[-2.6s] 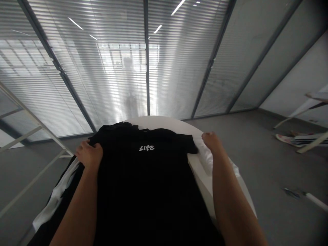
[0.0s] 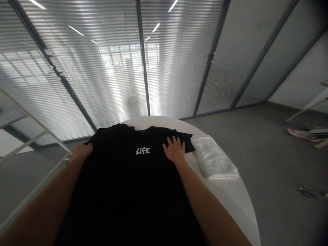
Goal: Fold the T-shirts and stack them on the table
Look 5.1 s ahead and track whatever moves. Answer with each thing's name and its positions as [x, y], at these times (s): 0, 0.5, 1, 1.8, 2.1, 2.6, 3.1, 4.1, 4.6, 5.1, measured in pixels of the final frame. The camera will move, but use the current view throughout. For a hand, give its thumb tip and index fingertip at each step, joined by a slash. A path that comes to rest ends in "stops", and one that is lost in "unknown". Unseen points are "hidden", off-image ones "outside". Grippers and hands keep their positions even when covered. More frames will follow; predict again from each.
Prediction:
black printed T-shirt: [138, 188] [136, 187] [137, 187] [142, 185] [144, 184] [145, 182] [145, 183] [148, 182] stops

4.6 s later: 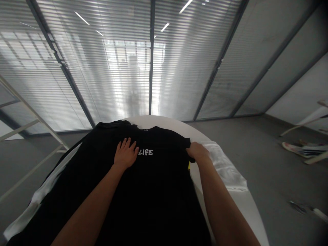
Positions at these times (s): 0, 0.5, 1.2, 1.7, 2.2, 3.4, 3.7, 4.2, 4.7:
right hand: [188, 149]/[190, 148] [190, 140]/[188, 138] [195, 137]/[194, 137] [189, 138]/[185, 138] [190, 137]/[195, 133] [189, 135]/[188, 131] [164, 154]/[157, 148] [164, 149]/[167, 141] [170, 147]/[171, 140]

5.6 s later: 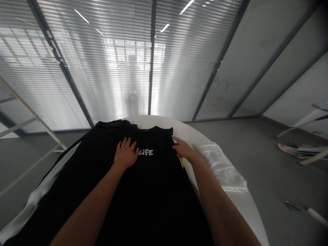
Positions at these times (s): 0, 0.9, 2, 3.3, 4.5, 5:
black printed T-shirt: [150, 187] [146, 189] [146, 192] [118, 185] [126, 185] [157, 178]
left hand: [139, 149]/[136, 142] [139, 148]/[143, 140] [137, 145]/[141, 142] unknown
right hand: [174, 148]/[171, 136] [160, 149]/[151, 137] [147, 177]/[148, 175] [109, 179]/[101, 175] [155, 150]/[153, 145] [183, 142]/[180, 136]

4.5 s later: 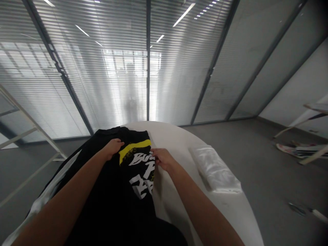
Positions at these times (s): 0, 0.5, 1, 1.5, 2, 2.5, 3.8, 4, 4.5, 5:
black printed T-shirt: [126, 190] [155, 182] [157, 180] [153, 175] [156, 183] [154, 194] [152, 197] [151, 198] [150, 202] [149, 203]
left hand: [125, 143]/[124, 144] [150, 138]/[150, 138] [153, 143]/[147, 142] [149, 139]/[143, 135] [148, 176]/[157, 167] [144, 185]/[150, 176] [144, 184]/[150, 175] [144, 183]/[152, 172] [143, 183]/[148, 180] [141, 189]/[150, 180]
right hand: [153, 155]/[150, 150] [179, 146]/[176, 140] [176, 149]/[173, 145] [174, 149]/[168, 143] [167, 155]/[164, 152] [168, 180]/[168, 170] [160, 190]/[161, 183] [160, 190]/[160, 184] [150, 206]/[145, 198] [154, 205]/[155, 203]

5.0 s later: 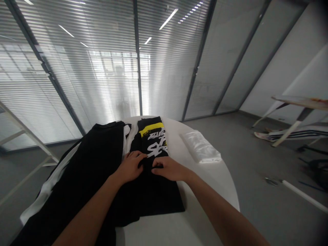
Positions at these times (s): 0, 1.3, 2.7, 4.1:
black printed T-shirt: [149, 173] [149, 171] [150, 175] [154, 185]
left hand: [141, 164]/[148, 158] [132, 168]/[135, 168] [139, 162]/[141, 155] [142, 161]/[143, 156]
right hand: [153, 171]/[154, 170] [142, 193]/[147, 190] [169, 160]/[164, 153] [168, 157]/[169, 161]

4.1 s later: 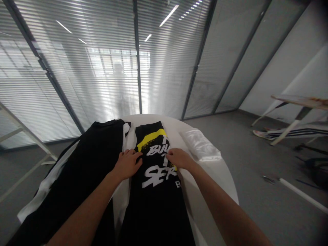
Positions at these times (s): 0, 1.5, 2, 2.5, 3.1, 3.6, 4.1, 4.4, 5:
black printed T-shirt: [154, 183] [155, 192] [156, 194] [155, 193] [155, 194] [155, 190] stops
left hand: [142, 159]/[143, 154] [137, 155]/[140, 148] [133, 157]/[138, 154] [136, 154]/[140, 149] [135, 149]/[135, 147] [141, 142]/[138, 142] [141, 139]/[138, 138] [141, 138]/[139, 137] [143, 139]/[143, 135]
right hand: [168, 155]/[169, 160] [168, 152]/[165, 145] [169, 152]/[167, 153] [167, 150]/[164, 142] [169, 147]/[164, 139] [168, 150]/[165, 141] [170, 144]/[165, 139] [172, 139]/[171, 137] [172, 143]/[171, 133]

